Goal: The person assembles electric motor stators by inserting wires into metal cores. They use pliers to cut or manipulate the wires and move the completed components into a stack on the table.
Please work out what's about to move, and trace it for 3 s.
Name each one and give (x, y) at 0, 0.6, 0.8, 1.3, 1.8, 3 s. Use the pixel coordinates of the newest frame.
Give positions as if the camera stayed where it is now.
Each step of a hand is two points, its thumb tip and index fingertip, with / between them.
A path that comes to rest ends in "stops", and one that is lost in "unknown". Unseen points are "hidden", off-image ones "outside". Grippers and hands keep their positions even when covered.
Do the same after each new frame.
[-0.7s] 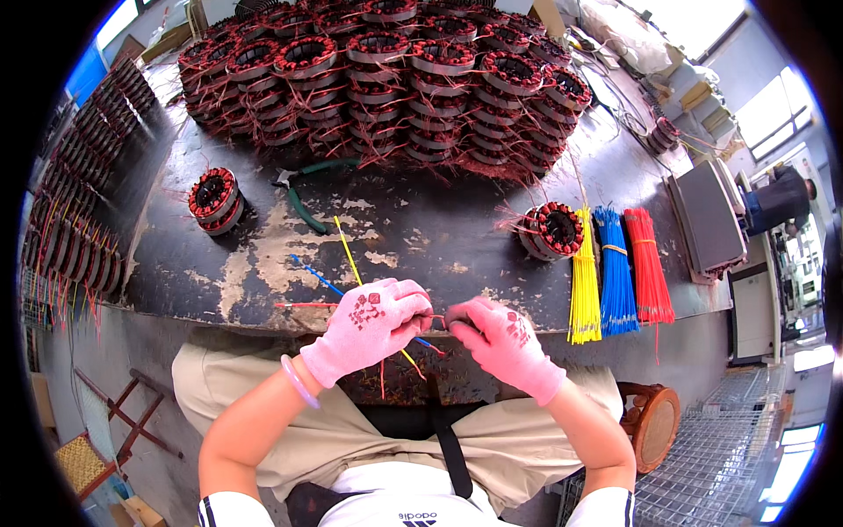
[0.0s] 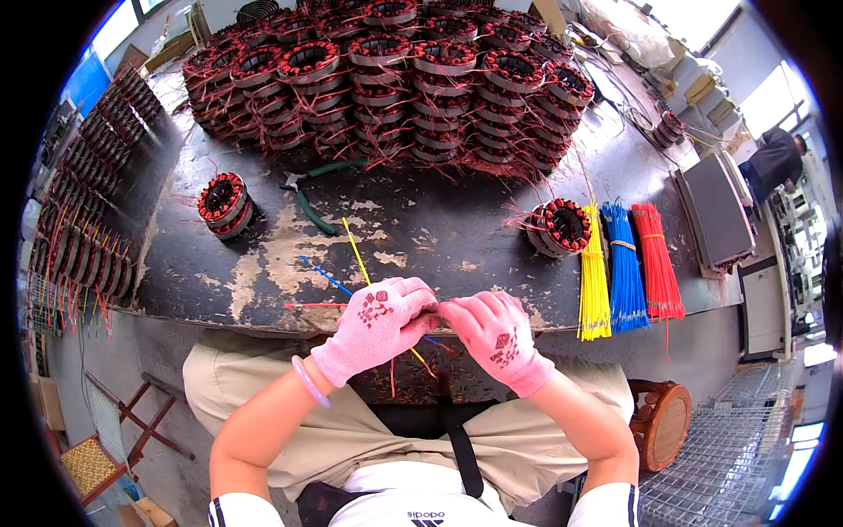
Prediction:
green-handled cutting pliers: (308, 191) (308, 191) (308, 191) (313, 188) (313, 187) (434, 258)
stator with yellow, blue and red leads: (402, 331) (385, 319) (384, 319) (321, 305) (324, 298) (325, 293)
left hand: (435, 320)/(429, 311) (371, 358)/(395, 287) (385, 358)/(408, 291) (338, 341)/(325, 272) (341, 333)/(328, 268) (326, 337)/(332, 259)
right hand: (454, 326)/(442, 308) (454, 313)/(427, 301) (451, 303)/(445, 277) (321, 218)/(345, 165) (329, 207)/(344, 170) (449, 275)/(447, 279)

